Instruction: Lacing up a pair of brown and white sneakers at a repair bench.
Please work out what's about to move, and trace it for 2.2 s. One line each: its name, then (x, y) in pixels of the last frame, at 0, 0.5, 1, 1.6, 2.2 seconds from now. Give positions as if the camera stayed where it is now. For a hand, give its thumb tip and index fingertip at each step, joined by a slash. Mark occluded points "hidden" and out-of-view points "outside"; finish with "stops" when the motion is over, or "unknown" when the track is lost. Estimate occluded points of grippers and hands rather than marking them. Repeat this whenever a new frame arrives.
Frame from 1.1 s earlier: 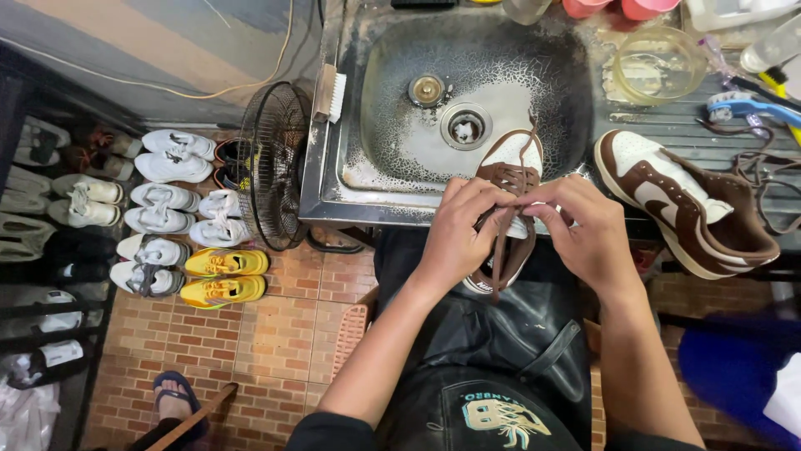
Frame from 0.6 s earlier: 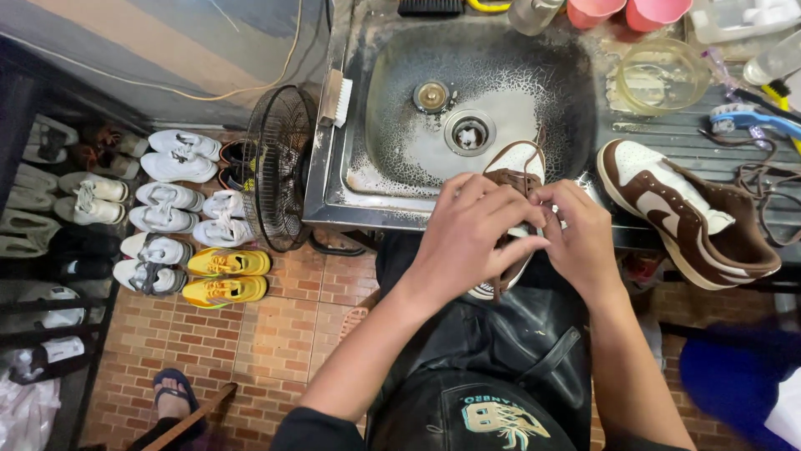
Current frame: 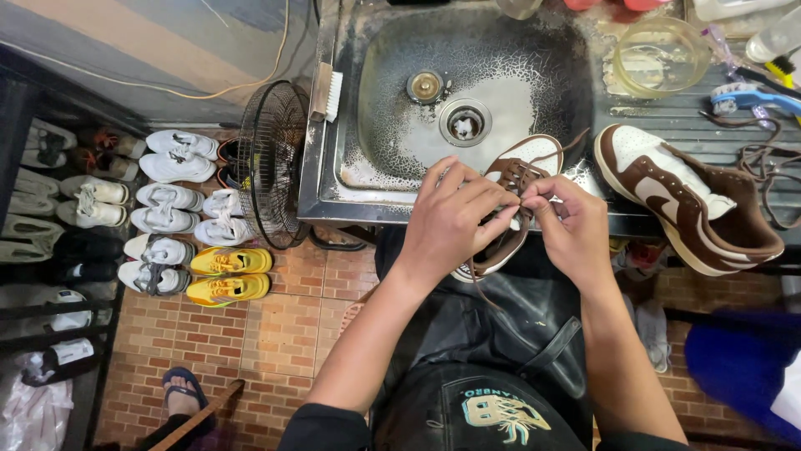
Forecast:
right hand: (526, 191)/(526, 199) (523, 194)/(523, 200) (526, 206)/(528, 204) (517, 214)/(522, 207) (531, 204)/(529, 197)

